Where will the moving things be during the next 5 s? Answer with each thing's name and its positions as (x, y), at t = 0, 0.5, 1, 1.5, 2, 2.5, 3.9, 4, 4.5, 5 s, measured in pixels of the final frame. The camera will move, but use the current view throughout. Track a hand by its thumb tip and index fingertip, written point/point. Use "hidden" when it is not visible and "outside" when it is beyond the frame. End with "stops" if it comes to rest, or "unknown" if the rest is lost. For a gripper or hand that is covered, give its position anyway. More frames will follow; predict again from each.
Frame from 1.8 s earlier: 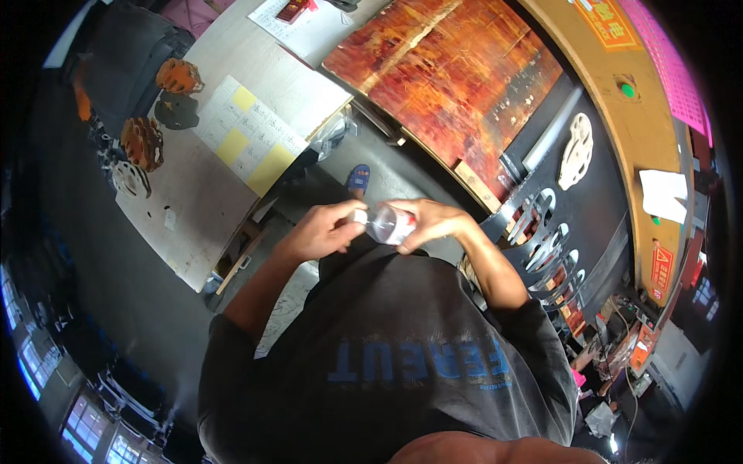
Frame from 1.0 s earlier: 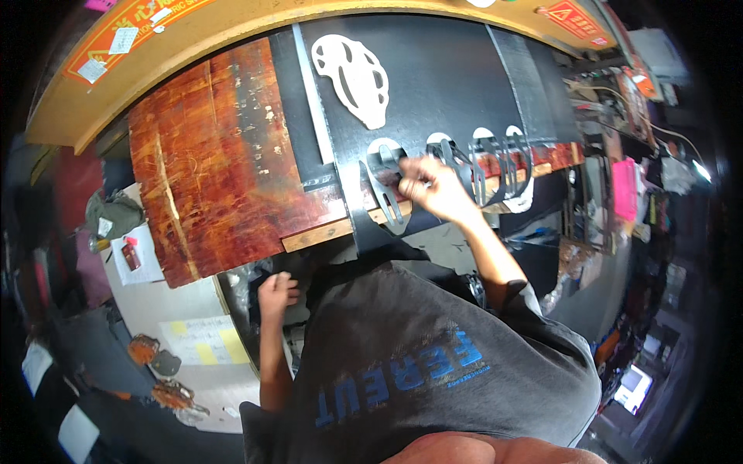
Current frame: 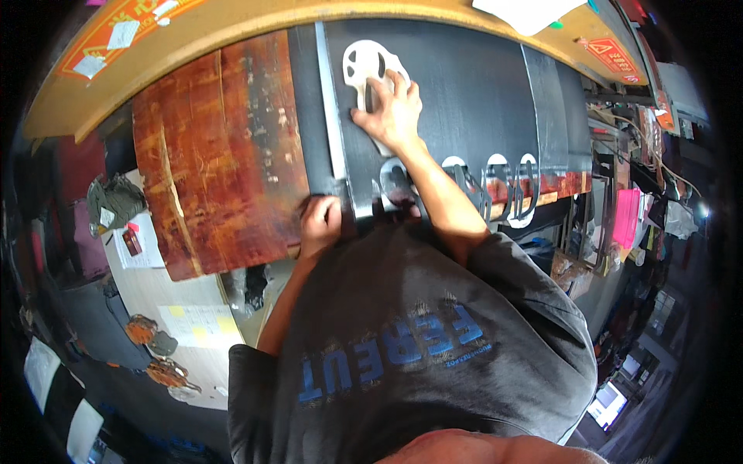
white sole-shaped cutting die: (376, 87) (351, 94) (351, 94) (351, 94) (351, 94) (443, 283) hidden hidden hidden (443, 158)
black rubber sheet with cutouts: (435, 122) (453, 118) (436, 185) (430, 209) (445, 238) (452, 263) (434, 189) (443, 187) (430, 177) (455, 199)
red-brown wooden cutting board: (348, 139) (383, 127) (390, 176) (377, 207) (384, 252) (386, 272) (416, 198) (431, 199) (382, 192) (439, 236)
left hand: (336, 203)/(335, 199) (333, 186)/(334, 181) (329, 196)/(324, 198) (332, 218)/(328, 226) (370, 278)/(370, 279) (400, 305)/(395, 309) (393, 211)/(386, 214) (388, 196)/(380, 202) (401, 177)/(391, 188) (411, 241)/(405, 248)
right hand: (358, 114)/(368, 80) (473, 134)/(476, 124) (519, 161)/(525, 146) (465, 189)/(468, 184) (438, 244)/(450, 222) (450, 270)/(437, 233) (561, 157)/(582, 145) (549, 165)/(560, 149) (467, 162)/(473, 168) (488, 204)/(492, 195)

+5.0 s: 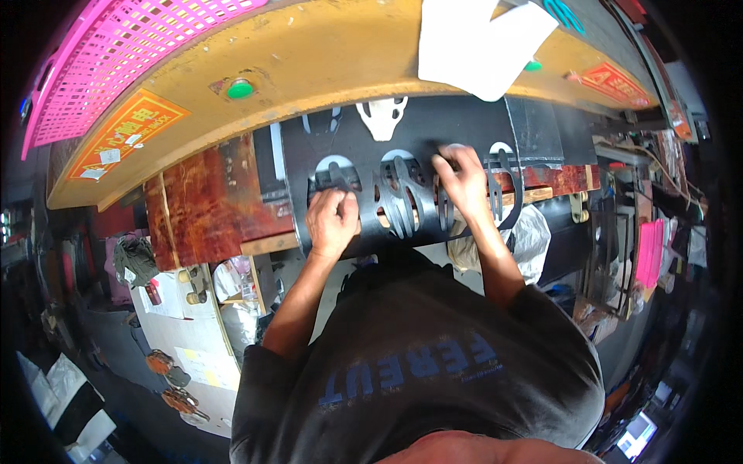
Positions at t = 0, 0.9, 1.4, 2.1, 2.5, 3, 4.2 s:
white sole-shaped cutting die: (382, 115) (467, 156) (446, 155) hidden hidden (455, 213) (496, 220)
black rubber sheet with cutouts: (401, 157) (410, 191) (404, 191) (412, 220) (416, 211) (420, 244) (429, 246)
red-brown wooden cutting board: (366, 174) (389, 220) (389, 220) (423, 238) (414, 234) (425, 280) (432, 276)
left hand: (351, 195)/(345, 201) (384, 205)/(374, 212) (393, 219)/(386, 219) (401, 228)/(394, 228) (398, 228)/(393, 229) (431, 269)/(424, 276) (441, 283)/(429, 293)
right hand: (438, 160)/(443, 153) (453, 170)/(466, 140) (481, 169)/(496, 155) (453, 221)/(454, 209) (450, 214)/(453, 206) (448, 235)/(469, 203) (473, 248)/(489, 224)

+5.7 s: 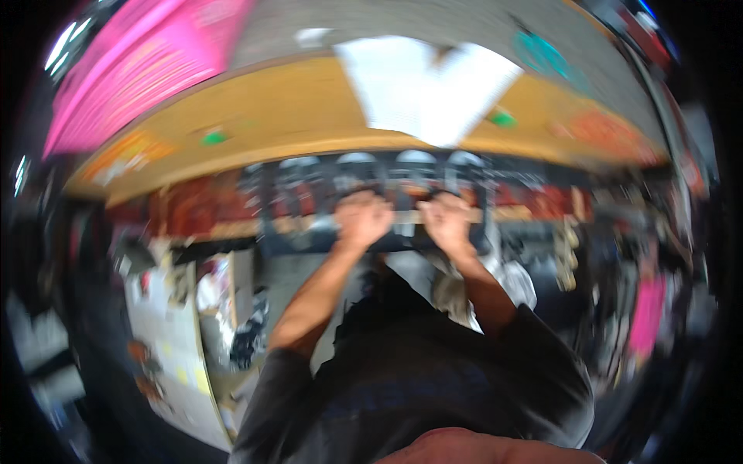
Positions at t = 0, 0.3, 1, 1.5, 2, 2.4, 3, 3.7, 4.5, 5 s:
white sole-shaped cutting die: hidden (460, 175) (588, 275) (559, 298) (574, 300) (568, 302) (569, 296) (532, 174) stops
black rubber sheet with cutouts: (374, 191) (383, 210) (399, 194) (399, 194) (399, 194) (399, 194) (399, 194) (399, 194) (382, 191) (372, 191)
red-brown wooden cutting board: (354, 195) (373, 224) (368, 191) stops
left hand: (389, 207)/(380, 214) (412, 226)/(401, 232) (427, 237)/(416, 243) (419, 220)/(405, 227) (419, 211)/(403, 222) (416, 209)/(402, 220) (418, 205)/(404, 215) (417, 203)/(407, 212) (304, 217)/(297, 216) (279, 251)/(279, 254)
right hand: (427, 205)/(433, 210) (442, 193)/(459, 173) (597, 287)/(594, 257) (571, 312)/(558, 288) (586, 309)/(576, 284) (584, 326)/(578, 295) (584, 318)/(574, 287) (554, 222)/(569, 214) (502, 230)/(508, 226) (476, 234)/(482, 222)

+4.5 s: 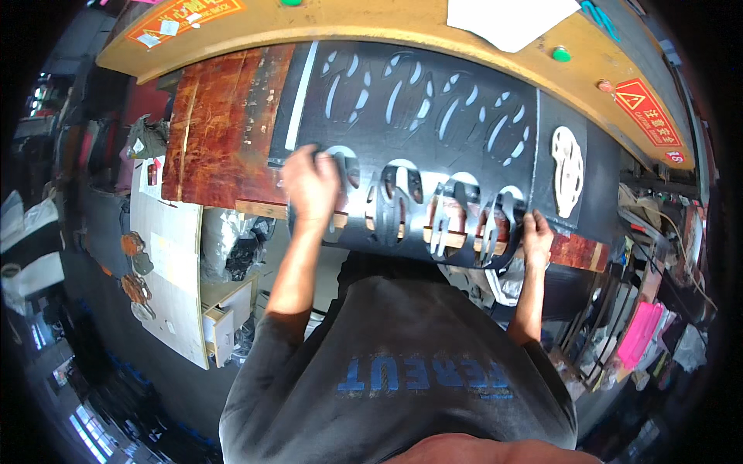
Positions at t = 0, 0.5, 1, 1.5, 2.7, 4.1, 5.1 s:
black rubber sheet with cutouts: (418, 145) (409, 143) (404, 128) (416, 127) (419, 134) (414, 120) (424, 131)
black rubber sole cutout: (345, 90) (345, 90) (333, 113) (378, 63) hidden hidden hidden
black rubber sole cutout: (405, 95) (405, 95) (405, 95) (405, 95) (395, 128) (405, 132) hidden
left hand: (336, 154)/(328, 152) (300, 187)/(298, 191) (309, 151)/(307, 161) (352, 153)/(351, 164) (373, 178)/(352, 163) (368, 143)/(361, 147) (394, 161)/(392, 170)
right hand: (527, 213)/(532, 211) (506, 209)/(514, 198) (345, 143)/(342, 138) (388, 43)/(385, 50) (402, 152)/(399, 148) (415, 143)/(410, 145) outside

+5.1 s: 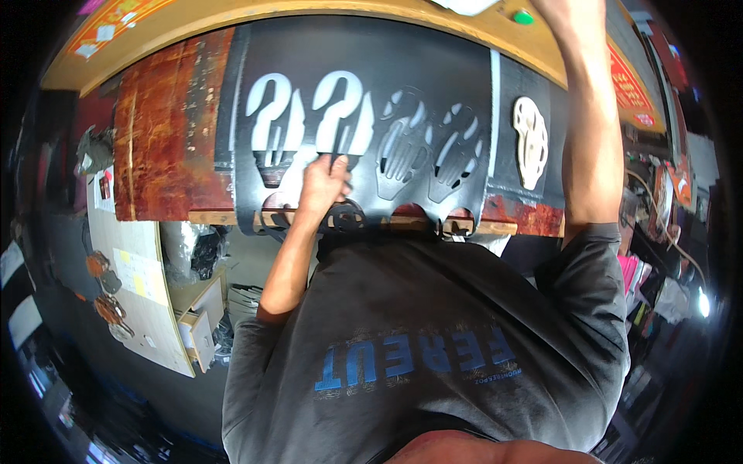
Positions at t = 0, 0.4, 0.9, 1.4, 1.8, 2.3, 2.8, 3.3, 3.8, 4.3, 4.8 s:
black rubber sole cutout: (403, 142) (402, 128) (400, 133) (402, 131) (402, 126) (402, 134) (403, 132) (404, 129) (407, 126) (408, 129) (413, 134)
left hand: (342, 157)/(341, 165) (372, 172)/(362, 181) (368, 149)/(370, 161) (414, 191)/(399, 195) (415, 188)/(396, 194) (401, 161)/(401, 176) (397, 165)/(399, 175) (398, 169)/(396, 182) (410, 175)/(398, 186) (405, 178)/(396, 190) (405, 178)/(401, 179)
right hand: outside (405, 166)/(404, 156) (393, 196)/(392, 174) (407, 151)/(403, 156) (412, 142)/(408, 147) (407, 145)/(403, 154) (408, 147)/(401, 152) (410, 143)/(405, 152) (411, 143)/(405, 150) (423, 139)/(416, 143) (431, 140)/(421, 148)

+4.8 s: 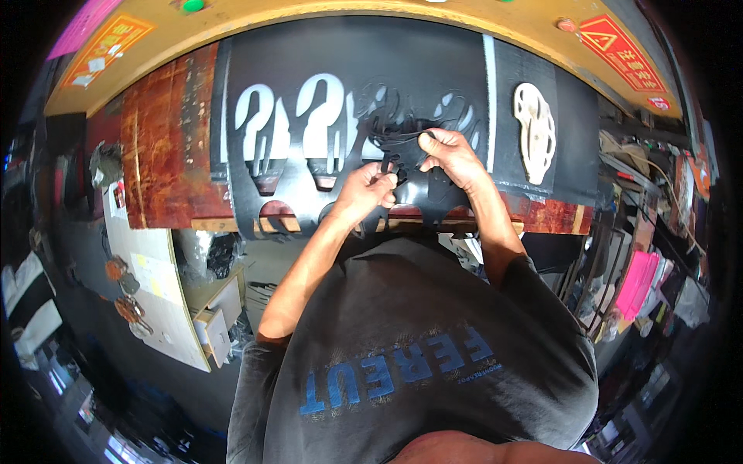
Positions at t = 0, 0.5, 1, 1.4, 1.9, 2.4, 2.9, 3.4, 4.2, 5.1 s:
white sole-shaped cutting die: (535, 131) (535, 131) (535, 131) (535, 131) (538, 117) (566, 148) (561, 152) (556, 157) (535, 131) (535, 131)
black rubber sole cutout: (395, 133) (369, 146) (139, 151) (152, 161) stops
left hand: (397, 178)/(395, 178) (344, 170)/(370, 177) (134, 168)/(149, 149) (140, 181)/(145, 179) (215, 205)/(214, 200) (263, 201)/(263, 200) (310, 213)/(308, 211) (381, 458)/(395, 438) outside (248, 318)/(270, 313)
right hand: (420, 137)/(411, 146) (403, 131)/(402, 132) (262, 236)/(256, 223) (478, 176)/(497, 163) (525, 137)/(536, 120) (584, 172)/(557, 129) (583, 176)/(556, 133) (578, 181)/(551, 139) (498, 152)/(509, 135) (486, 188)/(502, 178)

